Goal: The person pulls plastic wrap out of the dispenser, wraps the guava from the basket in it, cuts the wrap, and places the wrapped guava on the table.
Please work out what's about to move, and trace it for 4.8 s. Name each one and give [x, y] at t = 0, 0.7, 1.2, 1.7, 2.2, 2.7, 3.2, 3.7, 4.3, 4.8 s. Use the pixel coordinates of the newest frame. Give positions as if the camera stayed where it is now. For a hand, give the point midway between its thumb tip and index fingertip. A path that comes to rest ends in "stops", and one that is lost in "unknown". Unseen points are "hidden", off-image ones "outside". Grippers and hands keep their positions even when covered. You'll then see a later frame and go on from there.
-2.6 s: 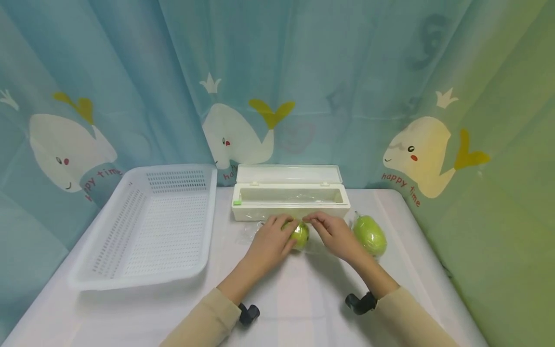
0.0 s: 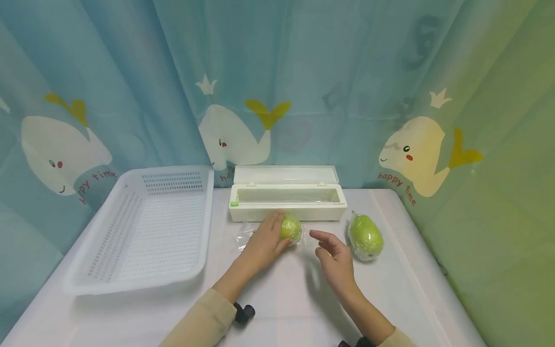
green guava: [285, 229] [284, 230] [285, 229] [285, 228] [285, 228] [285, 230] [286, 232] [280, 238] stops
left hand: [287, 226] [287, 226] [288, 226] [289, 226] [289, 226] [288, 226] [289, 229] [266, 213] [264, 224] [274, 242]
right hand: [314, 241] [299, 243] [294, 252] [298, 250] [306, 239] [291, 230] [286, 236] [281, 239] [282, 244] [282, 244]

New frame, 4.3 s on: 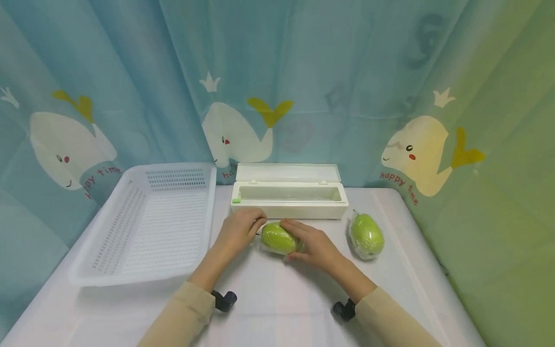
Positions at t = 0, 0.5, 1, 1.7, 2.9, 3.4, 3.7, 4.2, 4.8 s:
green guava: [280, 238] [281, 239] [282, 240] [282, 236] [279, 241] [279, 240] [280, 242] [292, 247] [295, 251]
clear plastic wrap sheet: [277, 238] [279, 239] [279, 240] [277, 236] [279, 241] [277, 240] [279, 242] [292, 247] [295, 251]
left hand: [265, 221] [275, 239] [271, 239] [274, 240] [275, 244] [255, 232] [260, 233] [282, 223] [295, 225]
right hand: [283, 241] [283, 242] [279, 246] [283, 239] [280, 246] [280, 245] [285, 249] [299, 256] [292, 258]

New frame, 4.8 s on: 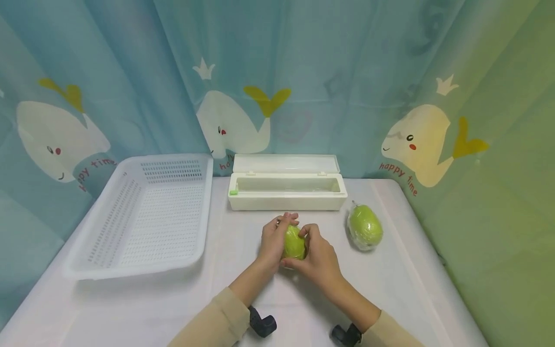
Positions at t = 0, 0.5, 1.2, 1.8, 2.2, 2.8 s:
left hand: [293, 218] [294, 220] [299, 226] [277, 206] [266, 220] [287, 235]
right hand: [290, 251] [295, 254] [296, 261] [306, 241] [301, 248] [312, 238]

